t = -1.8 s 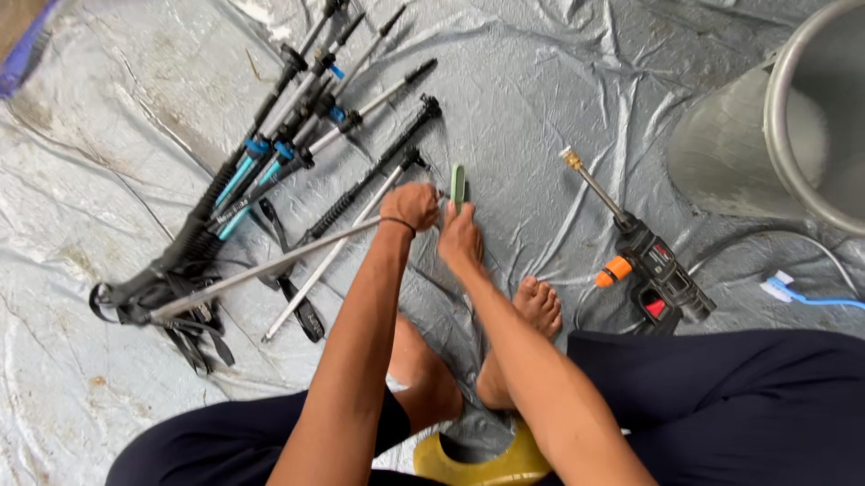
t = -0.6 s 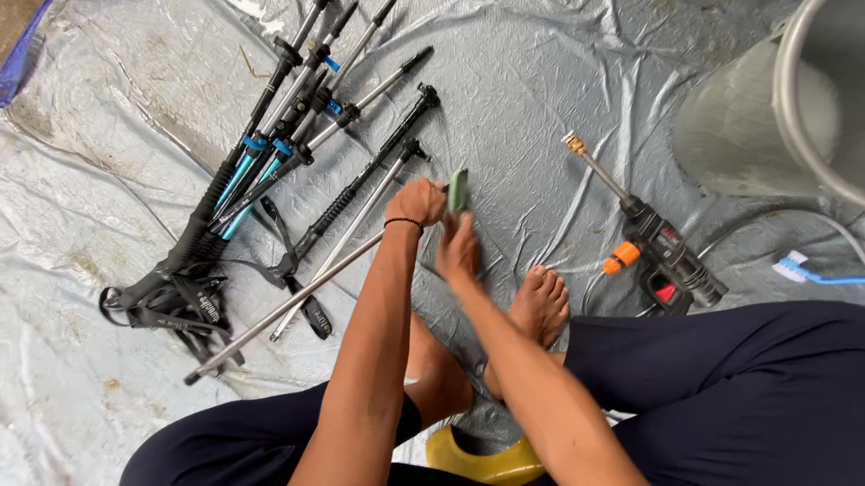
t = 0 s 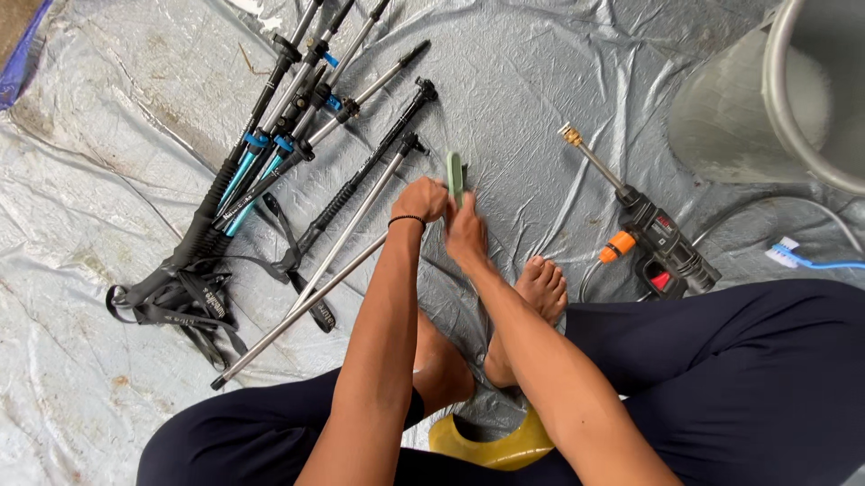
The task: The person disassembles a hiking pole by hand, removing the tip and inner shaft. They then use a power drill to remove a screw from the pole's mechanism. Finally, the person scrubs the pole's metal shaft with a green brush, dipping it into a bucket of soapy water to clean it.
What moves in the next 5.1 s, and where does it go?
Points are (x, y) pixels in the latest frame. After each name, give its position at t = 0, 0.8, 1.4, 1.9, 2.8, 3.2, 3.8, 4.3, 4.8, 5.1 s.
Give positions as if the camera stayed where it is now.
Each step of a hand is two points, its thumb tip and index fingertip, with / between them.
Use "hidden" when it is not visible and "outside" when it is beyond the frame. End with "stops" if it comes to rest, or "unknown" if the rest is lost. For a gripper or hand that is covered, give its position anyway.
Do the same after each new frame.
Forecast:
green scrub brush: (456, 178) (791, 137) (656, 102) (607, 118) (626, 15) (485, 147) (453, 176) (449, 161) (460, 187) (472, 153)
silver pole shaft with black tip: (338, 278) (353, 279) (351, 278) (348, 291) (339, 269) (333, 262) (309, 264) (327, 290) (336, 291) (358, 284)
grey plastic bucket: (787, 101) (836, 74) outside (662, 13) outside stops
left hand: (441, 194)/(433, 208) (436, 192)/(435, 201) (435, 183)/(432, 203) (437, 185)/(434, 206) (428, 190)/(424, 197) (423, 186)/(426, 194) (427, 173)/(417, 187) (429, 181)/(423, 196) (430, 191)/(426, 207) (445, 160)/(445, 182)
right hand: (448, 198)/(454, 204) (779, 87)/(746, 65) (611, 57)/(602, 79) (622, 62)/(597, 106) (634, 29)/(663, 38) (506, 163)/(508, 178) (451, 198)/(460, 192) (445, 187)/(456, 187) (447, 203)/(457, 210) (465, 176)/(476, 171)

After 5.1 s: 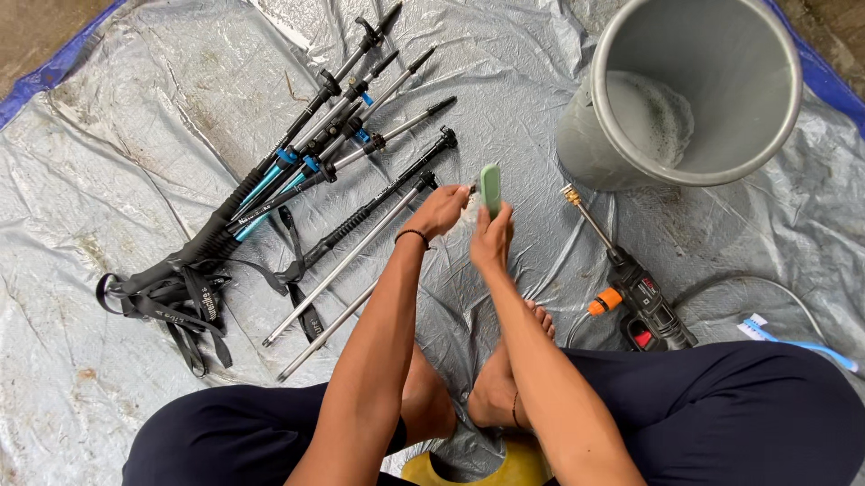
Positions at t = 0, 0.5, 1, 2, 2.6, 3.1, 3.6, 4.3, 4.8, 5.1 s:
green scrub brush: (491, 190) (498, 177) (493, 197) (468, 208) (488, 176) (466, 200) (463, 190) (473, 173) (489, 156) (471, 185)
silver pole shaft with black tip: (368, 294) (473, 188) (471, 196) (471, 180) (464, 185) (468, 173) (463, 164) (465, 150) (466, 172) (472, 162)
left hand: (466, 192)/(463, 212) (467, 184)/(468, 226) (464, 183)/(472, 227) (465, 197)/(470, 211) (452, 176)/(470, 219) (453, 186)/(459, 204) (450, 184)/(466, 216) (444, 179)/(460, 213) (460, 179)/(467, 205) (461, 179)/(466, 210)
right hand: (482, 209)/(491, 207) (508, 182)/(500, 201) (505, 189)/(500, 213) (473, 193)/(498, 210) (477, 179)/(505, 193) (469, 184)/(499, 197) (460, 184)/(491, 193) (466, 181)/(503, 186) (478, 169)/(512, 181) (475, 175)/(507, 180)

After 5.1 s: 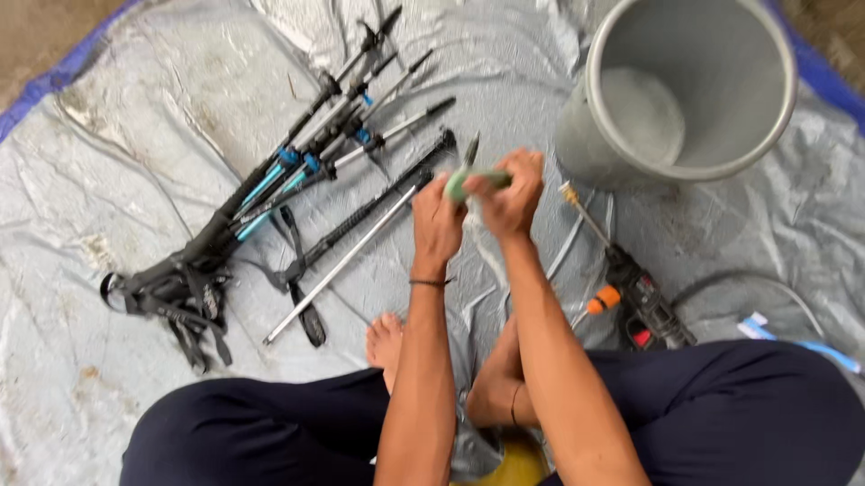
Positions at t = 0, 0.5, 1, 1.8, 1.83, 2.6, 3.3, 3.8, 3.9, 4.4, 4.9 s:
green scrub brush: (469, 182) (475, 185) (486, 137) (516, 135) (512, 138) (505, 154) (513, 116) (492, 145) (485, 182) (489, 188) (487, 201)
silver pole shaft with black tip: (469, 158) (464, 165) (454, 178) (486, 184) (484, 182) (489, 150) (487, 151) (468, 161) (473, 159) (479, 168) (476, 179)
left hand: (458, 175)/(463, 207) (448, 175)/(463, 214) (476, 199)/(457, 207) (502, 186)/(491, 184) (499, 183)/(491, 184) (477, 169)/(483, 199) (473, 162)/(479, 167) (455, 167)/(463, 182) (458, 167)/(465, 183) (464, 172)/(472, 188) (470, 179)/(473, 193)
right hand: (473, 172)/(505, 177) (472, 179)/(506, 179) (472, 148)/(515, 158) (534, 118)/(540, 172) (531, 121)/(538, 174) (523, 147)/(512, 186) (522, 143)/(493, 178) (497, 171)/(485, 192) (493, 196)/(482, 213) (497, 202)/(479, 218) (499, 210)/(484, 228)

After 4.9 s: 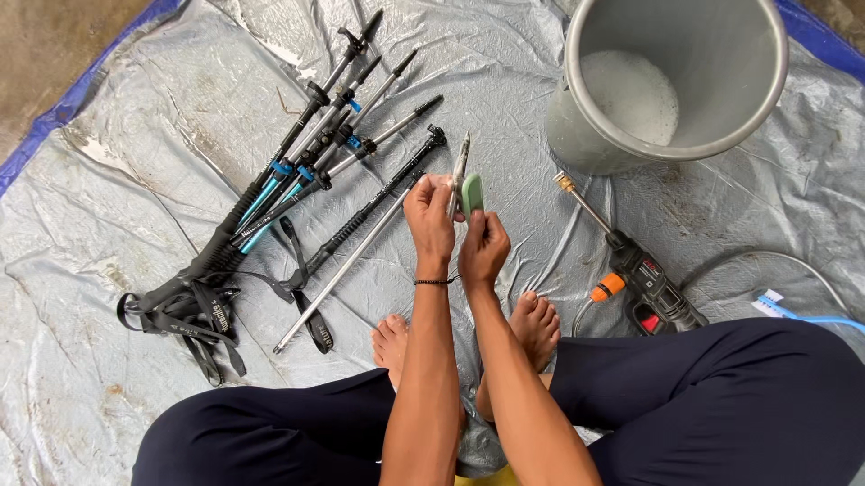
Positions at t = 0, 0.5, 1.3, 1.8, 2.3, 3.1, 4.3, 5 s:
green scrub brush: (472, 196) (477, 183) (463, 163) (465, 169) (476, 180) (468, 186) (464, 162) (479, 176)
silver pole shaft with black tip: (457, 175) (481, 155) (462, 137) (451, 150) (465, 155) (449, 165) (457, 206) (456, 169)
left hand: (451, 176)/(455, 189) (465, 191)/(471, 201) (450, 183)/(461, 201) (442, 170)/(442, 181) (456, 175)/(450, 186) (435, 167)/(448, 186) (448, 176)/(456, 189) (443, 174)/(455, 194)
right hand: (484, 203)/(472, 223) (486, 199)/(476, 217) (474, 180)/(477, 205) (471, 185)/(471, 207) (486, 193)/(481, 215) (477, 199)/(475, 219) (478, 178)/(472, 200) (491, 190)/(486, 213)

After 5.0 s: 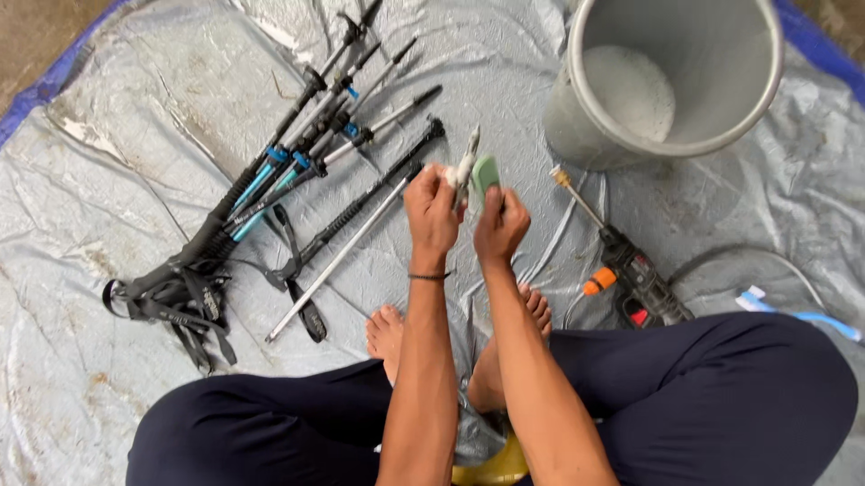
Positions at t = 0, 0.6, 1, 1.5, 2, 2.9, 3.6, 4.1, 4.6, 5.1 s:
green scrub brush: (485, 175) (484, 193) (480, 162) (491, 183) (486, 187) (488, 158) (496, 134) (492, 132) (493, 129) (486, 140)
silver pole shaft with black tip: (465, 167) (474, 164) (496, 144) (477, 174) (478, 161) (477, 151) (473, 164) (471, 161) (469, 161) (466, 172)
left hand: (452, 171)/(462, 192) (463, 168)/(473, 177) (472, 180)/(480, 181) (470, 172)/(471, 172) (466, 171)/(473, 186) (466, 165)/(465, 181) (471, 161)/(476, 185) (473, 177)/(466, 168) (471, 168)/(483, 161) (466, 157)/(481, 192)
right hand: (497, 189)/(491, 212) (492, 206)/(485, 229) (490, 179)/(487, 204) (503, 194)/(493, 218) (499, 199)/(492, 224) (499, 171)/(479, 204) (504, 153)/(482, 192) (500, 157)/(480, 188) (503, 153)/(486, 182) (495, 158)/(479, 189)

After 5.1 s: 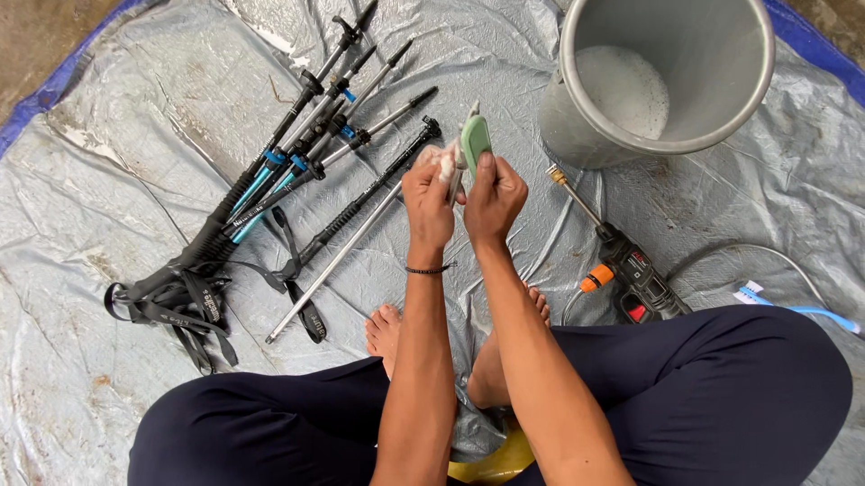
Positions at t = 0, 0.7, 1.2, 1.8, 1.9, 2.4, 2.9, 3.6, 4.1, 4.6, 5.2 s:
green scrub brush: (476, 140) (478, 184) (481, 177) (484, 180) (485, 182) (486, 170) (487, 167) (469, 167) (477, 171) (494, 161) (489, 166)
silver pole shaft with black tip: (456, 173) (453, 157) (464, 154) (494, 154) (492, 153) (479, 142) (466, 157) (482, 135) (475, 136) (481, 144) (498, 137)
left hand: (455, 158)/(471, 192) (454, 153)/(467, 148) (444, 153)/(452, 168) (464, 172)/(471, 188) (463, 172)/(467, 188) (455, 162)/(468, 184) (443, 157)/(459, 183) (453, 161)/(467, 180) (455, 163)/(460, 167) (457, 158)/(465, 172) (466, 173)/(473, 187)
right hand: (484, 158)/(470, 189) (487, 193)/(478, 218) (492, 190)/(486, 217) (495, 190)/(491, 216) (498, 190)/(492, 217) (490, 184)/(484, 214) (489, 188)/(480, 213) (484, 179)/(472, 208) (490, 180)/(471, 211) (500, 179)/(486, 210) (500, 179)/(489, 212)

